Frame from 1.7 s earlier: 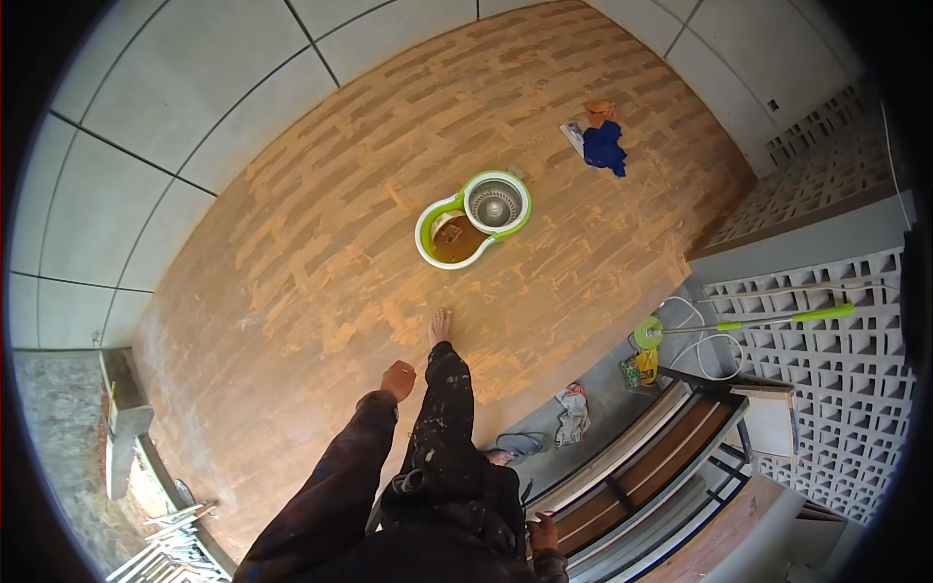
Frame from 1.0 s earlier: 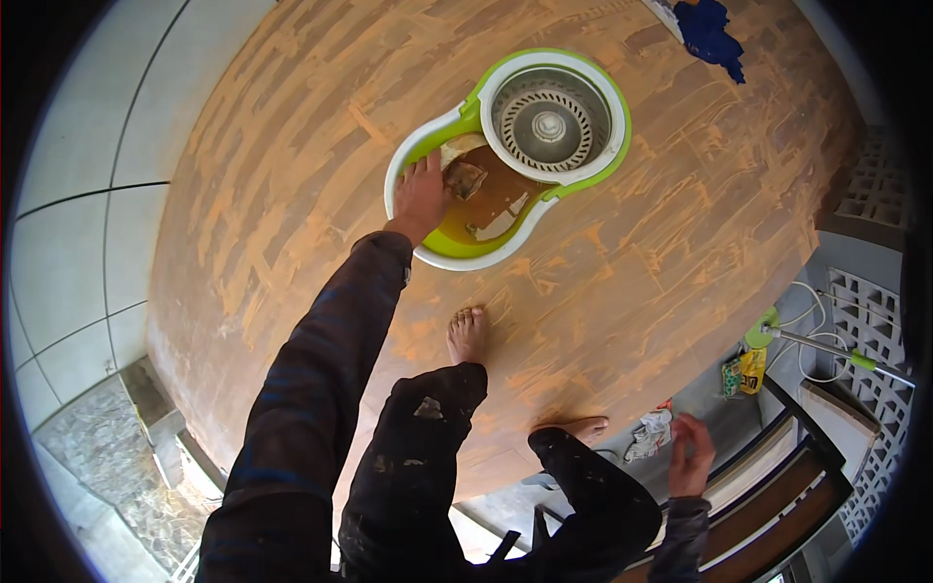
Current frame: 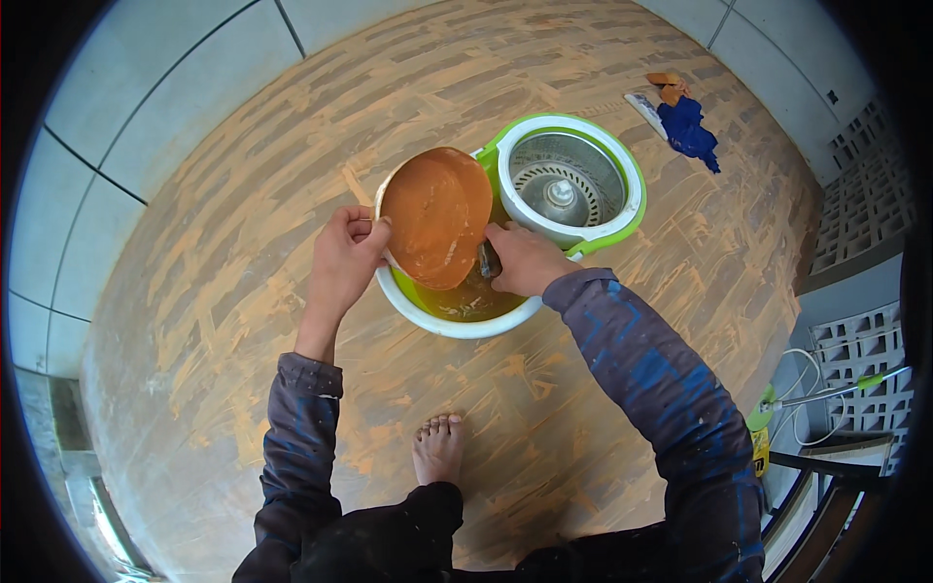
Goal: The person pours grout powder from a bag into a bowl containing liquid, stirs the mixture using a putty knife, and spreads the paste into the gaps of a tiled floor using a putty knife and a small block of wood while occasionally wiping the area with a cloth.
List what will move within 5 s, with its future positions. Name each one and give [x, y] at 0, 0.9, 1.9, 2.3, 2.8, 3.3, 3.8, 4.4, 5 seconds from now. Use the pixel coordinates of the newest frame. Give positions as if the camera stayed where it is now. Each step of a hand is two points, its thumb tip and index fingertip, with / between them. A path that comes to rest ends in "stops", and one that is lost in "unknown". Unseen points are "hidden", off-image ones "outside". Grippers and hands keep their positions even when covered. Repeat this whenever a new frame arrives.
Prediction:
orange-stained round bowl: [434, 217] [420, 228] [503, 264] [508, 263] [487, 259] [495, 264] [615, 320] [673, 432] [679, 456]
small wooden block: [490, 259] [520, 209] [631, 272] [648, 284] [643, 282] [634, 284] [719, 303] [732, 446] [686, 467]
left hand: [388, 219]/[374, 216] [374, 264]/[371, 237] [474, 247]/[431, 249] [470, 250]/[442, 251] [412, 236]/[415, 235] [373, 243]/[386, 235] [417, 262]/[434, 258] [602, 413]/[608, 406] [612, 443]/[616, 432]
right hand: [504, 283]/[493, 242] [520, 226]/[515, 178] [630, 286]/[633, 234] [646, 297]/[648, 246] [640, 295]/[643, 247] [630, 299]/[633, 249] [717, 316]/[719, 253] [692, 457]/[707, 429] [648, 479]/[661, 466]

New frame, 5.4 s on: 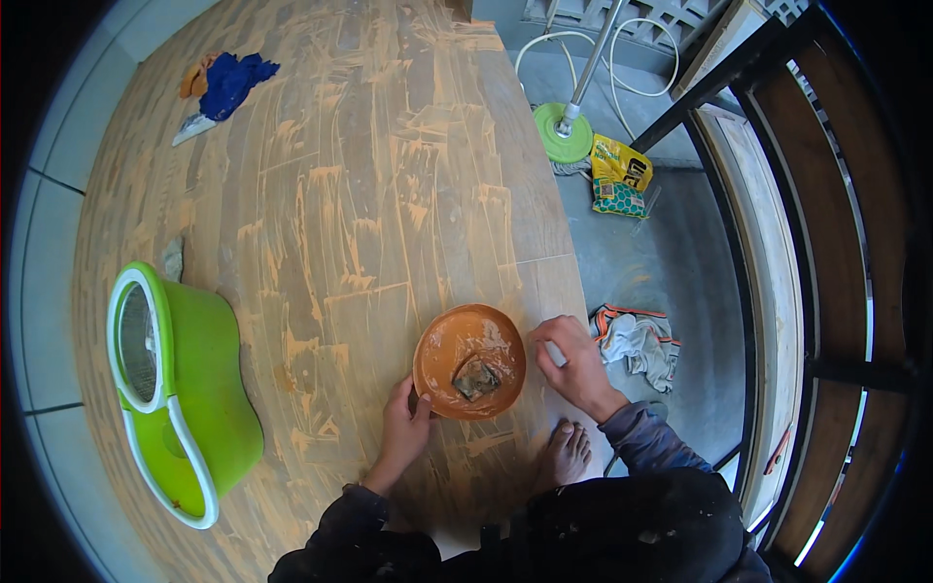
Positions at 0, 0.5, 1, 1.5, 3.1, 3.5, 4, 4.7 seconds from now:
orange-stained round bowl: [469, 361] [454, 385] [420, 412] [414, 420] [342, 443] stops
small wooden block: [477, 379] [456, 400] [424, 424] [420, 435] [352, 454] stops
gray cloth with orange trim: [637, 344] [639, 345] [596, 279] [511, 280] [486, 253] [503, 333] [481, 280] [541, 194]
left hand: [423, 393]/[416, 369] [405, 415]/[402, 394] [373, 438]/[371, 415] [370, 449]/[366, 426] [312, 464]/[306, 453] [306, 467]/[298, 455] stops
right hand: [542, 347]/[537, 335] [608, 350]/[616, 323] [604, 291]/[614, 261] [486, 286]/[477, 265] [407, 259]/[401, 224] [440, 392]/[421, 357] [421, 335]/[404, 301] [502, 207]/[500, 175]

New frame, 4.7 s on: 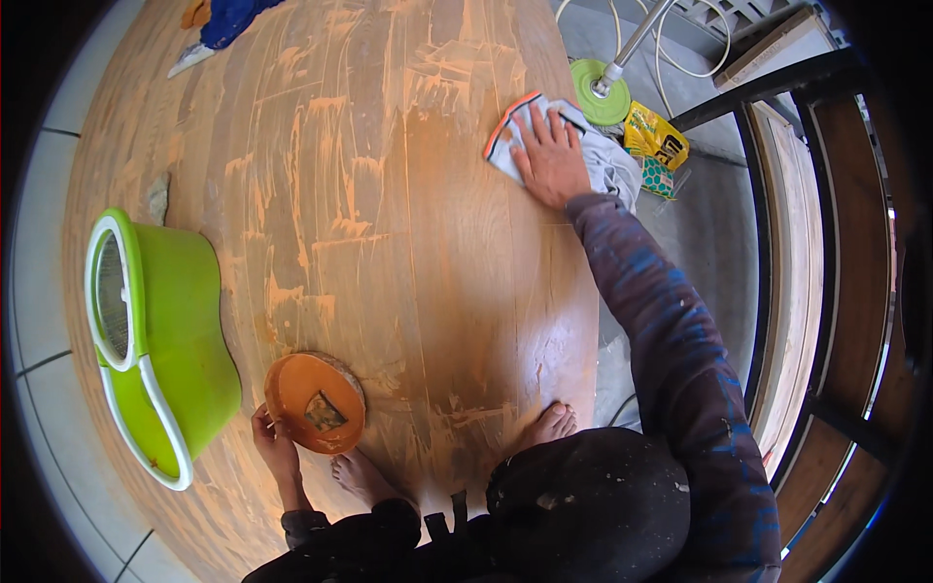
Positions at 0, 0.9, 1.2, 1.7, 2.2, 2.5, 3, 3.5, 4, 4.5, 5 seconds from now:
orange-stained round bowl: [315, 404] [317, 387] [339, 361] [348, 360] [366, 337] [346, 335] stops
small wooden block: [324, 412] [331, 399] [355, 371] [365, 368] [379, 350] [355, 354] stops
gray cloth with orange trim: [564, 153] [580, 262] [603, 298] stops
yellow and teal grout bag: [655, 149] [655, 149] [655, 149] [646, 159] [644, 201] [548, 364] [357, 434] [364, 417] [375, 462] [381, 452] [377, 435]
left hand: [278, 418]/[270, 405] [287, 412]/[281, 402] [308, 395]/[299, 382] [315, 397]/[306, 384] [317, 372]/[301, 358] [406, 406]/[389, 342] [413, 454]/[405, 411] [407, 451]/[399, 413] [289, 451]/[287, 417] [320, 412]/[334, 423] [357, 375]/[350, 360]
right hand: [519, 161]/[522, 125] [565, 290]/[566, 271] [684, 182]/[688, 182] [663, 172]/[663, 170] [682, 207]/[683, 203] [623, 301]/[635, 304] [406, 423]/[394, 390] [416, 451]/[394, 388] [439, 467]/[417, 425] [413, 459]/[395, 436] [442, 450]/[412, 403]

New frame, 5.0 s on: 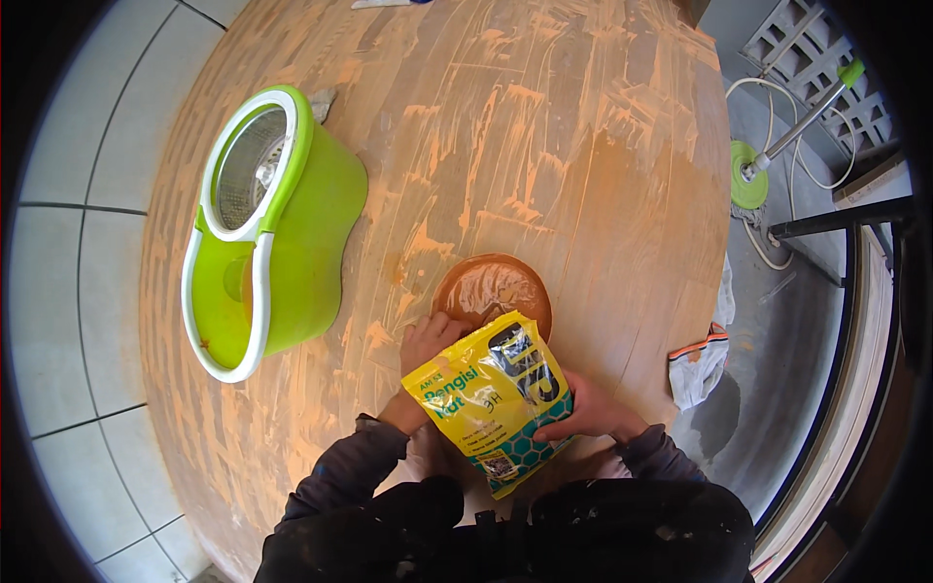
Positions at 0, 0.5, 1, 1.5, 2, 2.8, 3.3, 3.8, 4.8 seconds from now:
small wooden block: [493, 313] [497, 334] [460, 340] [453, 335] [446, 334] [437, 331] [421, 315] [425, 325] [425, 325]
yellow and teal grout bag: [491, 402] [480, 419] [495, 410] [503, 402] [563, 348] [484, 389] [453, 397] [480, 397] [500, 394]
left hand: [472, 345]/[470, 329] [486, 349]/[475, 339] [471, 352]/[456, 333] [453, 366]/[452, 347] [470, 372]/[478, 362] [429, 347]/[424, 341] [406, 327]/[406, 323] [371, 335]/[375, 318] [315, 287]/[310, 265]
right hand: [537, 439]/[521, 388] [528, 455]/[508, 403] [539, 443]/[524, 392] [540, 438]/[529, 389] [573, 393]/[573, 350] [512, 427]/[509, 381] [478, 434]/[474, 404] [505, 418]/[503, 396] [514, 419]/[517, 395]

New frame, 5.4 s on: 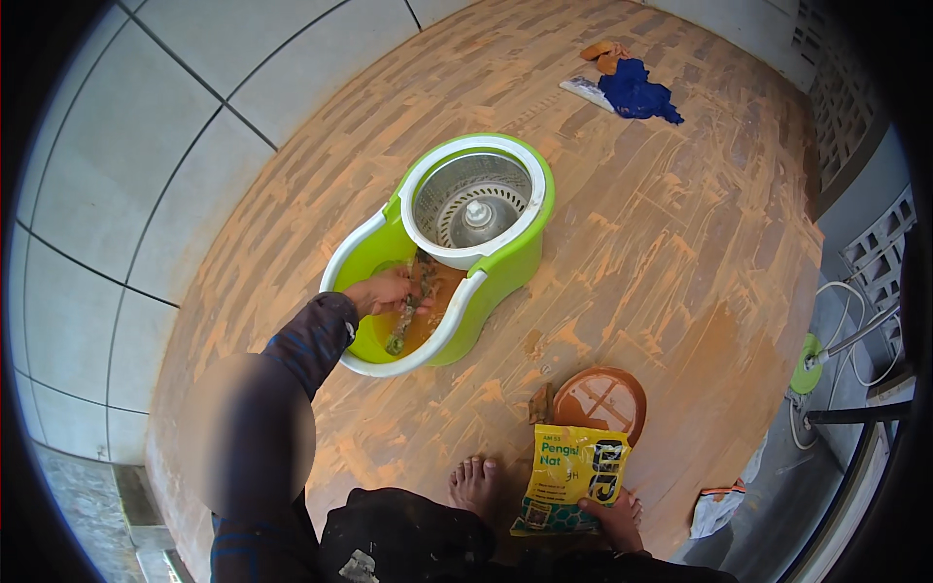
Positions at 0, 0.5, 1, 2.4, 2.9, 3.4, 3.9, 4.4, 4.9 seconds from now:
yellow and teal grout bag: [573, 478] [591, 472] [586, 467] [566, 474] [555, 472] [515, 452] [552, 459] [569, 483] [551, 480]
green-handled putty knife: [410, 302] hidden hidden [350, 230] [782, 459] [742, 497] stops
left hand: [426, 278]/[430, 286] [464, 279]/[472, 272] [446, 261]/[445, 257] [339, 235]/[347, 227] [771, 466]/[778, 458] [705, 506]/[728, 489] [727, 524]/[745, 507] [582, 426]/[569, 412] [563, 437]/[538, 439]
right hand: [580, 502]/[587, 487] [586, 501]/[603, 482] [589, 491]/[601, 470] [567, 503]/[566, 482] [562, 493]/[561, 469] [601, 532]/[614, 532] [594, 507]/[593, 496] [586, 476]/[569, 473] [571, 464]/[552, 466]

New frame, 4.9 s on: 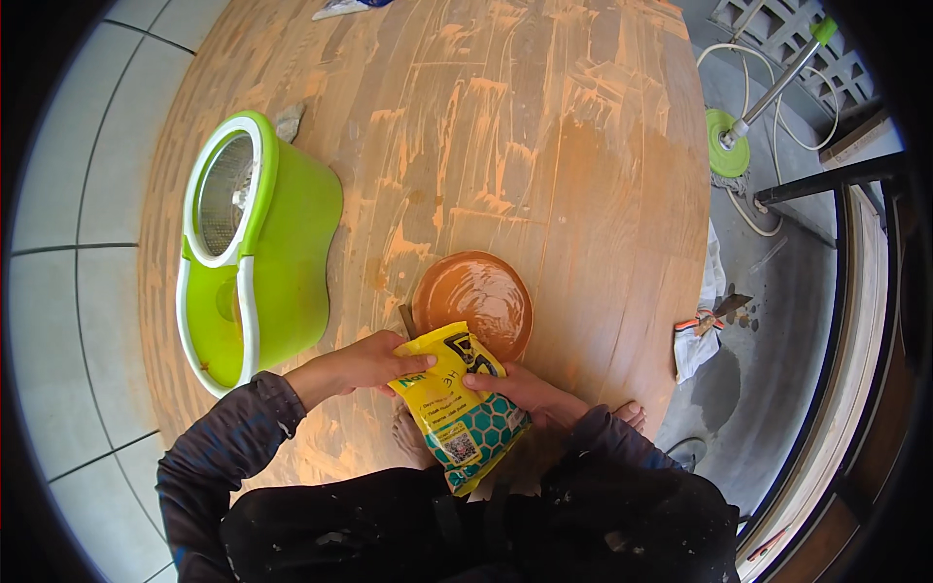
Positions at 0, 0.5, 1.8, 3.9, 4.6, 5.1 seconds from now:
yellow and teal grout bag: [458, 405] [456, 383] [448, 385] [484, 383] [455, 406] [467, 409]
left hand: [436, 358]/[426, 368] [458, 336]/[454, 355] [448, 331]/[444, 353] [491, 332]/[496, 349] [441, 349]/[456, 379] [459, 352]/[471, 374]
right hand: [464, 381]/[458, 386] [463, 358]/[462, 364] [455, 338]/[453, 354] [504, 331]/[488, 351] [440, 355]/[441, 374] [471, 349]/[457, 367]

